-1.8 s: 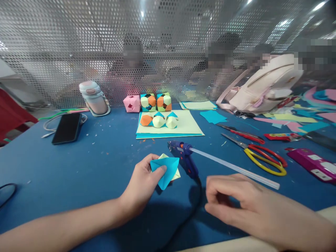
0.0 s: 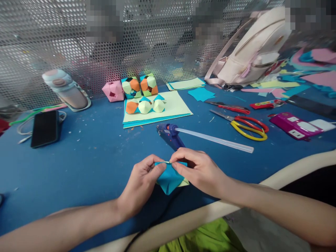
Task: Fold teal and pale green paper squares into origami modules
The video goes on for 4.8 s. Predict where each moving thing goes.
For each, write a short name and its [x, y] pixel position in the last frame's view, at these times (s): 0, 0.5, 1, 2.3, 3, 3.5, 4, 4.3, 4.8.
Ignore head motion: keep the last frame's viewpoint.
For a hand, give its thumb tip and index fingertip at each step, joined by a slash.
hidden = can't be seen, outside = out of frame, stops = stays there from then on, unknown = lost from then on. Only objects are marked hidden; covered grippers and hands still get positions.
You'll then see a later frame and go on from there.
teal and pale green origami module: [171, 176] [169, 177] [171, 179] [165, 161] [171, 174] [167, 167] [161, 161] [157, 156] [151, 149]
blue hot glue gun: [170, 134] [170, 134] [170, 134] [170, 134] [170, 134] [170, 134] [170, 134] [170, 133] [175, 153]
left hand: [167, 163]/[166, 170] [167, 163]/[167, 171] [170, 163]/[167, 170] [158, 156]/[154, 159] [172, 165]/[171, 165] [168, 163]/[166, 162] [163, 156]/[160, 156] [158, 151]/[155, 150] [151, 145]/[150, 145]
right hand: [177, 164]/[172, 168] [178, 167]/[171, 175] [179, 165]/[173, 170] [171, 170]/[171, 160] [175, 162]/[172, 162] [170, 169]/[167, 158] [181, 145]/[182, 141] [169, 140]/[169, 140] [170, 159]/[172, 156]

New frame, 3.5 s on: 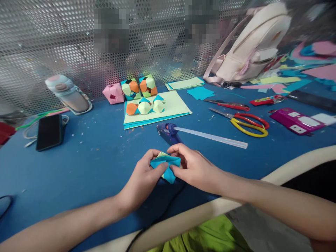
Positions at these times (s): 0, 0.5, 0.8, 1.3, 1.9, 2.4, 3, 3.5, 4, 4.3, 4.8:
teal and pale green origami module: [167, 166] [161, 160] [157, 155] [151, 149] [152, 152] stops
blue hot glue gun: [170, 133] [170, 133] [170, 132] [174, 151] [170, 155] [170, 156] [171, 155] [171, 157] [170, 159] [172, 156] [172, 155]
left hand: [168, 162]/[166, 161] [163, 155]/[160, 155] [158, 150]/[155, 149] [151, 145]/[150, 144] [152, 146]/[151, 147] stops
right hand: [170, 167]/[167, 156] [180, 144]/[181, 139] [169, 140]/[169, 139] [170, 158]/[172, 154] [172, 159]/[174, 159] [173, 161]/[175, 161] [175, 160]/[177, 160] [175, 162]/[177, 161] [176, 163]/[177, 162] [175, 161]/[180, 161] [176, 160]/[181, 161]

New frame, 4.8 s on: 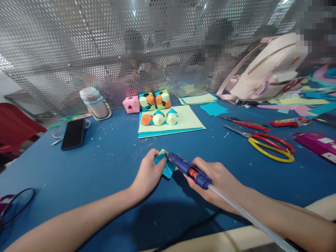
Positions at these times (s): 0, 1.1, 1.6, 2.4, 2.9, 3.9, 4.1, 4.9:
teal and pale green origami module: [166, 164] [166, 163] [171, 170] [176, 181] [180, 182] [183, 189] [182, 186] [180, 186]
blue hot glue gun: [188, 170] [191, 169] [187, 147] stops
left hand: [166, 157]/[164, 160] [166, 157]/[164, 161] [173, 163]/[168, 167] [177, 171]/[174, 175] [175, 170]/[171, 175] [178, 172]/[175, 177] [177, 172]/[174, 178] [175, 174]/[174, 179]
right hand: [190, 176]/[196, 177] [190, 175]/[196, 177] [183, 152]/[181, 151] [178, 169]/[179, 173] [185, 171]/[185, 176] [189, 174]/[181, 179] [184, 174]/[180, 173] [182, 176]/[182, 181]

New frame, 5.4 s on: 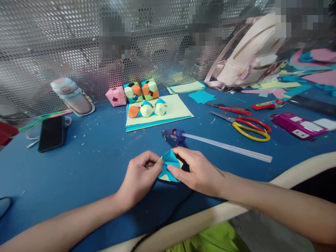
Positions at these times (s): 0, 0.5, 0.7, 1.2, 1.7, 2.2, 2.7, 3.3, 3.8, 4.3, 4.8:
teal and pale green origami module: [170, 167] [169, 170] [168, 170] [167, 170] [165, 168] [165, 168] [163, 165] [169, 175] [164, 167] [157, 156] [156, 156]
blue hot glue gun: [174, 138] [174, 138] [174, 138] [174, 138] [174, 138] [174, 138] [174, 138] [174, 138] [174, 138] [174, 137] [179, 155]
left hand: [164, 160]/[161, 168] [165, 168]/[163, 167] [163, 167]/[161, 166] [168, 164]/[167, 161] [169, 162]/[169, 163] [166, 159]/[167, 164] [164, 157]/[162, 164] [170, 163]/[167, 173] [165, 157]/[162, 160] [159, 148]/[155, 152] [157, 147]/[155, 151]
right hand: [170, 165]/[172, 166] [174, 162]/[175, 169] [171, 164]/[170, 165] [171, 160]/[172, 166] [173, 159]/[170, 166] [169, 164]/[167, 156] [169, 164]/[168, 155] [171, 161]/[173, 168] [179, 158]/[181, 162] [174, 145]/[171, 144] [178, 161]/[182, 165]

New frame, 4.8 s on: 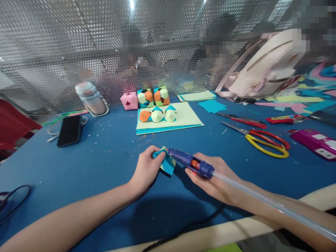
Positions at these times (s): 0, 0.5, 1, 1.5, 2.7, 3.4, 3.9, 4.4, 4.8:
blue hot glue gun: [191, 162] [190, 164] [190, 166] [189, 168] [192, 167] [193, 168] [202, 153] [199, 156] [192, 165]
right hand: [189, 169]/[193, 173] [190, 170]/[195, 175] [190, 171]/[196, 176] [190, 173]/[196, 177] [191, 174]/[197, 177] [192, 172]/[199, 178] [194, 160]/[199, 165] [192, 162]/[196, 170] [190, 170]/[196, 176]

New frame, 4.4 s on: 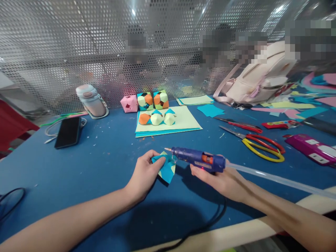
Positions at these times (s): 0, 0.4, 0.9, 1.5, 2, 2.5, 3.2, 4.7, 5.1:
teal and pale green origami module: [166, 167] [166, 168] [166, 168] [166, 167] [166, 167] [166, 167] [165, 166] [172, 180] [178, 189]
blue hot glue gun: [197, 159] [191, 169] [191, 172] [192, 170] [193, 169] [192, 171] [193, 169] [186, 150] [186, 150]
left hand: [168, 157]/[163, 162] [167, 158]/[165, 164] [166, 158]/[164, 164] [166, 157]/[163, 163] [166, 157]/[164, 163] [166, 157]/[164, 164] [165, 156]/[163, 162] [172, 169]/[169, 175] [177, 176]/[175, 181]
right hand: [191, 165]/[195, 174] [188, 173]/[195, 180] [189, 175]/[196, 182] [190, 174]/[198, 180] [190, 174]/[198, 181] [189, 176]/[198, 182] [191, 173]/[199, 180] [180, 173]/[179, 169] [181, 176]/[182, 181]

